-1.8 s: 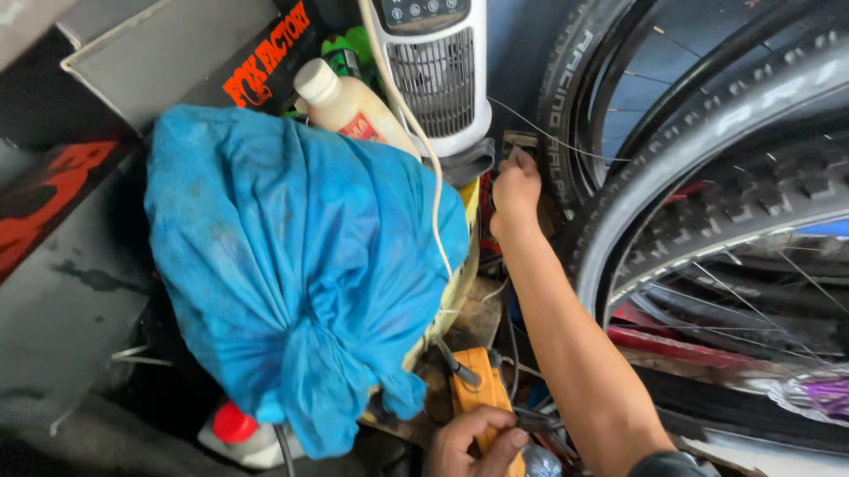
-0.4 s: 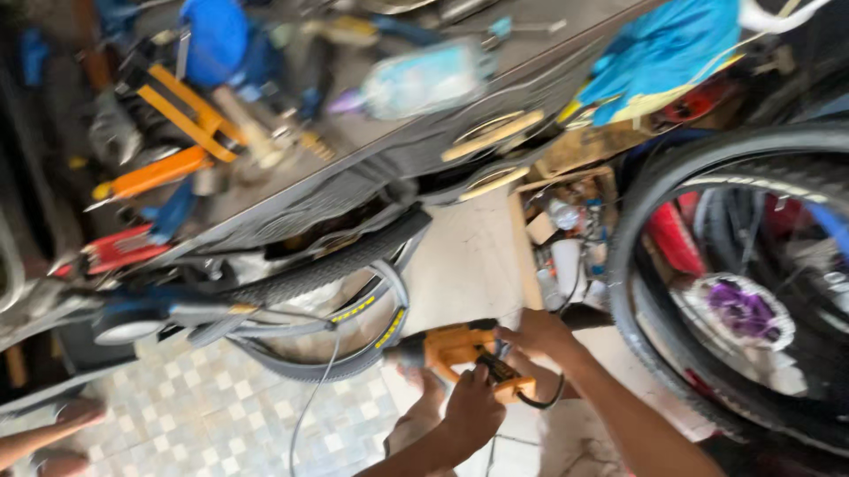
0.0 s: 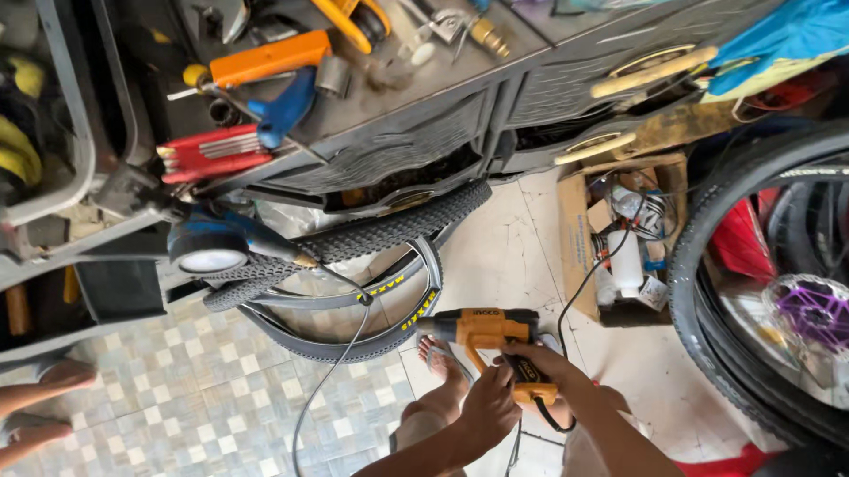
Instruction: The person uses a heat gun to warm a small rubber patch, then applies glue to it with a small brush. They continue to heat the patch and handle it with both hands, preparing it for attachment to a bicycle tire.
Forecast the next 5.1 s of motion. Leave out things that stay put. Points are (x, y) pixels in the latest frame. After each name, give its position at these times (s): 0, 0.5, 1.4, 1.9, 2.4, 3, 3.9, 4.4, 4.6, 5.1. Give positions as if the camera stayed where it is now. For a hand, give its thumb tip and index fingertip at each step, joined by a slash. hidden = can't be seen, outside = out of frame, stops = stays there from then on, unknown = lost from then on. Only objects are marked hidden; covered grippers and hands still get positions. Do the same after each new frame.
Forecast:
orange and black heat gun: (491, 334) (605, 233) (602, 262) (608, 263) (610, 258) (610, 257) (586, 254) (581, 257) (579, 255) (573, 257)
small dark patch-like pad: hidden (490, 279) (507, 235) (510, 237) (518, 243) (516, 239) (515, 232) (506, 233) (503, 233) (502, 226)
small dark patch-like pad: hidden hidden hidden hidden (522, 242) (520, 236) (517, 228) (508, 221) stops
left hand: (511, 415)/(502, 405) (484, 283)/(481, 285) (498, 229)/(498, 223) (501, 232)/(503, 219) (515, 250)/(511, 230) (521, 243)/(520, 235) (517, 240)/(510, 223) (509, 229)/(507, 214) (502, 243)/(502, 226) (501, 230)/(498, 221)
right hand: (508, 346)/(501, 350) (578, 268)/(583, 248) (581, 291)/(587, 279) (587, 293)/(594, 280) (590, 290)/(597, 276) (589, 289)/(593, 277) (579, 286)/(576, 287) (571, 292)/(572, 284) (570, 289)/(568, 284) (566, 288)/(565, 289)

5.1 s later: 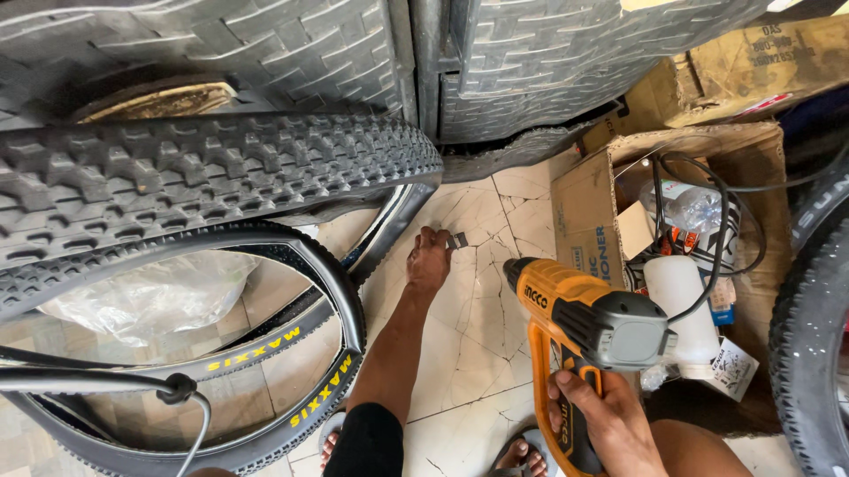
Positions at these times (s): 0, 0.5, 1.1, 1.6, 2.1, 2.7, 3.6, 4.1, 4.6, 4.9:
orange and black heat gun: (577, 311) (529, 251) (559, 260) (639, 323) (646, 315) (645, 316) (537, 246) (519, 236) (517, 251) (486, 251)
small dark patch-like pad: (451, 244) (448, 254) (448, 254) (448, 243) (470, 247) (463, 235) (455, 244) stops
left hand: (451, 252)/(447, 238) (416, 361)/(413, 344) (453, 368)/(457, 345) (437, 264)/(443, 249) (471, 267)/(470, 262) (474, 236)/(463, 225) (436, 447)/(443, 403) (403, 476)/(402, 426) outside/(395, 473) outside
right hand: (562, 375)/(559, 373) (550, 301)/(521, 289) (563, 299)/(540, 294) (648, 400)/(619, 365) (660, 396)/(626, 364) (655, 410)/(617, 372) (555, 297)/(529, 295) (519, 285)/(509, 278) (508, 289)/(509, 290) (484, 292)/(488, 296)

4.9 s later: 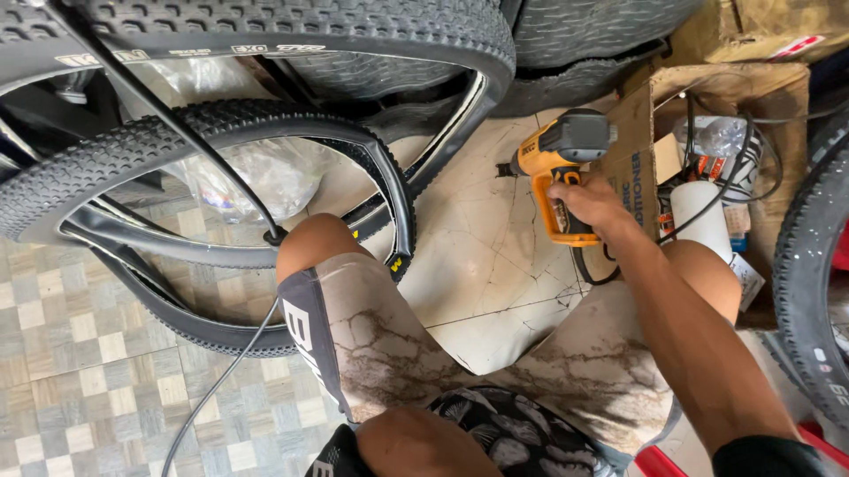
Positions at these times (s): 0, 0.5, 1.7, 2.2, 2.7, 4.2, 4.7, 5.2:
orange and black heat gun: (557, 151) (557, 144) (565, 153) (564, 153) (566, 151) (576, 146) (569, 148) (566, 149)
left hand: (483, 359)/(488, 323) (484, 388)/(497, 354) (457, 245)/(457, 230) (458, 245)/(460, 230) (456, 243)/(459, 231) (459, 240)/(460, 232) stops

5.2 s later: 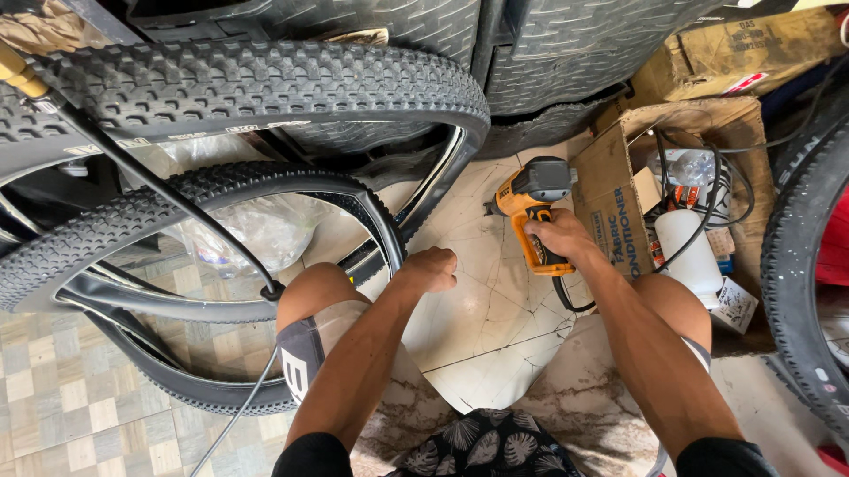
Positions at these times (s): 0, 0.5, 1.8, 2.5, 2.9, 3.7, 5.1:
orange and black heat gun: (532, 191) (530, 191) (539, 184) (536, 188) (539, 186) (538, 187) (554, 185)
left hand: (448, 282)/(450, 271) (448, 282)/(449, 274) (446, 283)/(446, 278) (447, 284)/(449, 275) (447, 283)/(449, 276) (448, 281)/(451, 274) (471, 219)/(468, 214)
right hand: (528, 227)/(532, 235) (527, 228)/(531, 238) (534, 221)/(535, 228) (532, 224)/(535, 231) (533, 223)/(536, 231) (533, 223)/(537, 231) (539, 207)/(556, 203)

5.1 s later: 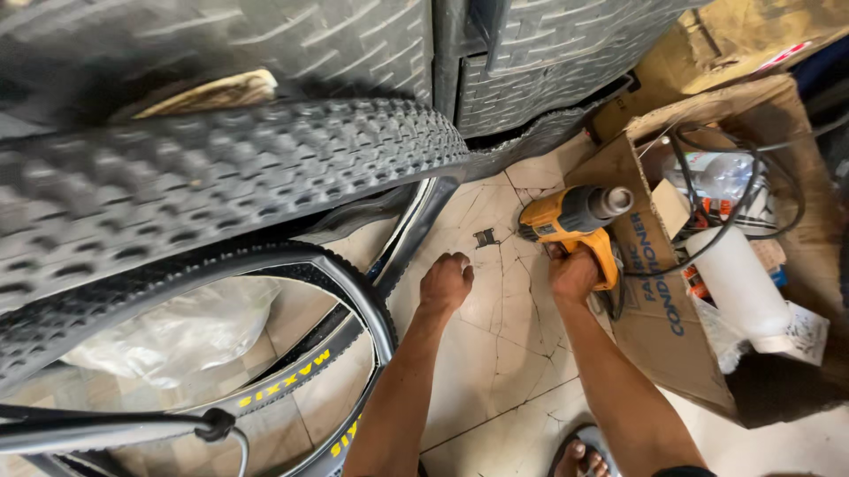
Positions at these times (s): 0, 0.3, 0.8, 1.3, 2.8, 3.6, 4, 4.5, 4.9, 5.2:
orange and black heat gun: (568, 219) (556, 207) (548, 199) stops
small dark patch-like pad: (480, 238) (482, 242) (469, 258) (464, 255) hidden hidden hidden hidden hidden hidden
small dark patch-like pad: (490, 236) (490, 236) (491, 243) (490, 265) hidden hidden hidden hidden hidden hidden
left hand: (470, 270)/(466, 263) (480, 254)/(473, 235) (471, 258)/(467, 249) (454, 253)/(459, 248) unknown
right hand: (551, 245)/(571, 237) (549, 240)/(566, 226) (488, 251)/(491, 229) (501, 262)/(497, 255) unknown

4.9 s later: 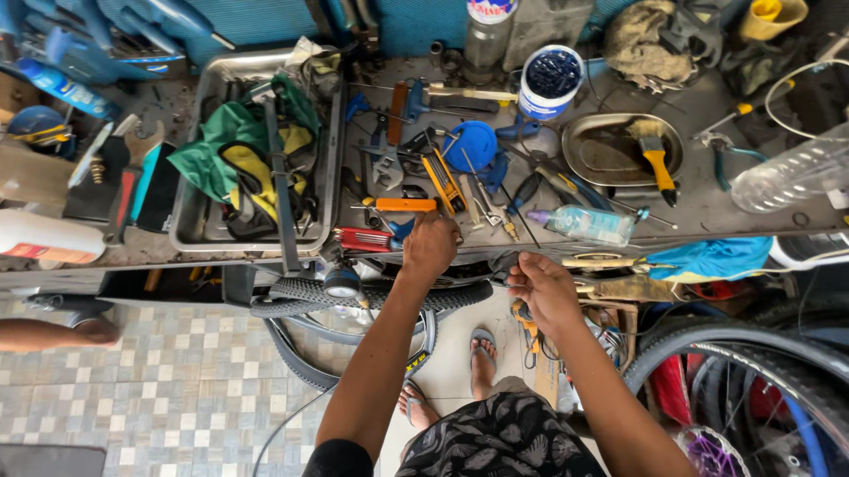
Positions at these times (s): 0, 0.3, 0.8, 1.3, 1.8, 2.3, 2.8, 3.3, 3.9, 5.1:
small dark patch-like pad: (515, 261) (519, 258) (497, 272) (477, 265) (476, 253) (485, 254) (487, 258) stops
flat gray metal file: (553, 178) (553, 178) (553, 178) (547, 164) (541, 152) (497, 257) (493, 251) (484, 248) (478, 238) (482, 231)
left hand: (456, 236)/(457, 234) (464, 231)/(464, 228) (490, 277)/(491, 269) (464, 266)/(471, 269) (466, 256)/(472, 258) (475, 254)/(481, 255) (478, 254)/(479, 256) stops
right hand: (527, 257)/(521, 260) (531, 254)/(527, 260) (509, 276)/(504, 278) (539, 212)/(550, 189) (558, 173)/(572, 165) (508, 280)/(511, 264) (507, 275)/(509, 258) (502, 278)/(499, 264) (492, 269)/(491, 254) (497, 268)/(496, 251)

